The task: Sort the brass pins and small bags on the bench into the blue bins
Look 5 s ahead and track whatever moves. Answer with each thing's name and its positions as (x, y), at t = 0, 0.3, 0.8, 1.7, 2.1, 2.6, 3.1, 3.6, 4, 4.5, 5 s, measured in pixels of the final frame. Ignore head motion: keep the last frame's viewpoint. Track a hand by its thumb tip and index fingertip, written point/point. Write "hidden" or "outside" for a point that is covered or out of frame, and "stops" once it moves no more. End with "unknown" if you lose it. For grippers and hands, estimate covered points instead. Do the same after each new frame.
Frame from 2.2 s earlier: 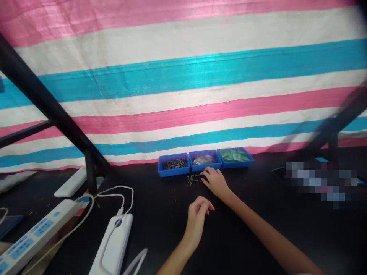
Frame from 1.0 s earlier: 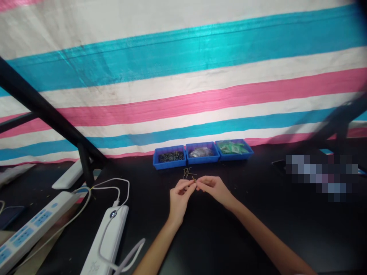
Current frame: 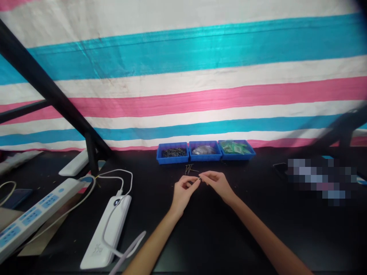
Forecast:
brass pin: (199, 181) (199, 181) (199, 181) (194, 185) (195, 178) (196, 174) (197, 178) (195, 178) (196, 178) (196, 177) hidden
left hand: (200, 182)/(199, 180) (184, 173)/(187, 173) (185, 176)/(191, 177) (184, 174)/(190, 179) (188, 174)/(186, 169) (198, 180)/(197, 178) (198, 179)/(199, 179) (197, 179)/(197, 178) (197, 180)/(196, 180) (194, 178)/(192, 172) (181, 172)/(183, 170)
right hand: (201, 177)/(199, 177) (196, 170)/(193, 169) (197, 168)/(192, 167) (199, 187)/(197, 187) (201, 180)/(199, 180) (203, 178)/(200, 180) (200, 182)/(198, 184) (198, 182)/(197, 184) (198, 184)/(196, 185) (200, 175)/(199, 176) (194, 171)/(192, 170)

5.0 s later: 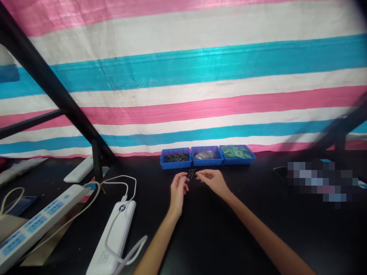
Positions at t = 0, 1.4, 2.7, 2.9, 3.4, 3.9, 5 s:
brass pin: (196, 176) (208, 172) (204, 183) (205, 184) (202, 184) (202, 185) hidden
left hand: (186, 176)/(187, 174) (203, 183)/(202, 179) (204, 184)/(204, 184) (207, 187)/(207, 187) (202, 185)/(201, 186) (203, 185)/(201, 186) (197, 182)/(201, 182)
right hand: (198, 174)/(196, 174) (215, 177)/(214, 177) (209, 183)/(208, 185) (210, 182)/(208, 184) (207, 184)/(207, 187) (206, 186)/(205, 189) (198, 170)/(194, 167)

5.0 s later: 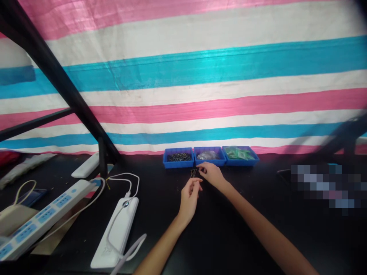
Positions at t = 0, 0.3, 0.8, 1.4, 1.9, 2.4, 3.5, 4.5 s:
brass pin: (196, 169) (196, 169) (195, 169) (213, 181) (211, 177) (206, 181) (207, 184) hidden
brass pin: hidden hidden hidden (206, 178) (206, 178) hidden hidden (197, 182)
left hand: (199, 181)/(203, 181) (202, 183)/(206, 184) (202, 183)/(206, 185) (209, 190)/(213, 194) (208, 190)/(210, 193) (205, 185)/(204, 182) (209, 189)/(208, 187) (187, 176)/(191, 175)
right hand: (200, 170)/(196, 167) (202, 171)/(201, 172) (200, 171)/(198, 172) (218, 185)/(217, 186) (213, 181)/(213, 185) (210, 186)/(208, 187) (209, 183)/(209, 185) (199, 185)/(195, 182)

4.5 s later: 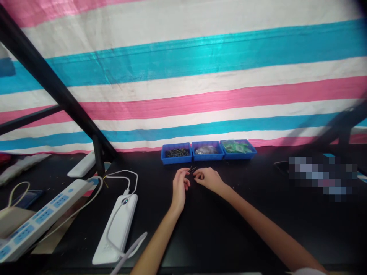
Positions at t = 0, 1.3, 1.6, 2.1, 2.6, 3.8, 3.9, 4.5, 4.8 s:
brass pin: (194, 176) (212, 176) (208, 175) (203, 175) (205, 172) hidden hidden hidden hidden
left hand: (185, 171)/(189, 170) (209, 186)/(208, 184) (206, 182)/(206, 183) (201, 178)/(199, 180) (199, 177)/(198, 176) (199, 180)/(199, 176) (198, 179)/(198, 175) (185, 172)/(187, 169) (186, 172)/(187, 169)
right hand: (198, 179)/(194, 176) (206, 176)/(202, 176) (205, 176)/(202, 176) (201, 184)/(199, 186) (203, 178)/(200, 179) (191, 162)/(187, 157) (193, 166)/(188, 163) (194, 173)/(192, 172) (196, 175)/(197, 175)

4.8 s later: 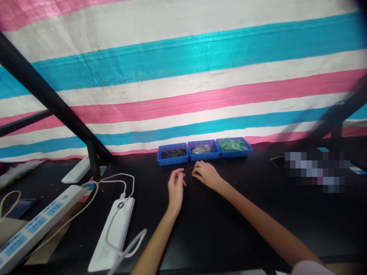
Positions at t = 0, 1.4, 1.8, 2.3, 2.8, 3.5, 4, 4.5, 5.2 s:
brass pin: (190, 169) (196, 177) (197, 178) (200, 177) hidden hidden hidden hidden hidden
brass pin: hidden (190, 168) (190, 168) (190, 168) (190, 168) (191, 173) (190, 176) (191, 176) (195, 176)
left hand: (182, 173)/(184, 170) (196, 177)/(195, 177) (197, 178)/(194, 177) (201, 183)/(198, 178) (184, 174)/(184, 169) (187, 175)/(187, 171) (187, 173)/(187, 171) (189, 173)/(181, 170) (196, 177)/(195, 175)
right hand: (193, 175)/(194, 176) (199, 180)/(197, 181) (199, 182)/(197, 183) (202, 174)/(201, 175) (195, 168)/(193, 168) (194, 175)/(192, 173) (195, 178)/(192, 175) (197, 178)/(196, 180) (195, 181)/(193, 182)

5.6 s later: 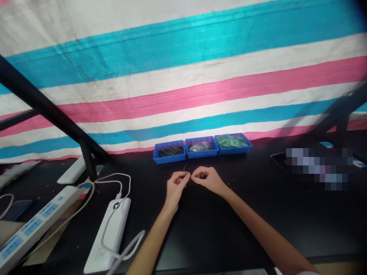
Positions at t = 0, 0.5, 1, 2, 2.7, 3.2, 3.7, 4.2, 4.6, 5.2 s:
brass pin: (185, 167) (185, 167) (185, 167) (193, 173) (193, 176) (191, 174) (188, 174) hidden hidden hidden
left hand: (190, 175)/(188, 174) (183, 172)/(180, 169) (175, 171)/(177, 168) (192, 180)/(193, 177) (196, 181)/(195, 180) (189, 177)/(189, 176) (187, 175)/(186, 174) (179, 172)/(179, 171) (172, 170)/(174, 168) (186, 180)/(185, 182)
right hand: (193, 178)/(192, 179) (187, 167)/(188, 168) (182, 164)/(177, 160) (196, 173)/(192, 173) (194, 175)/(191, 174) (194, 178)/(191, 177) (192, 178)/(190, 179) (190, 164)/(189, 163) (195, 168)/(192, 166) (208, 181)/(204, 181)

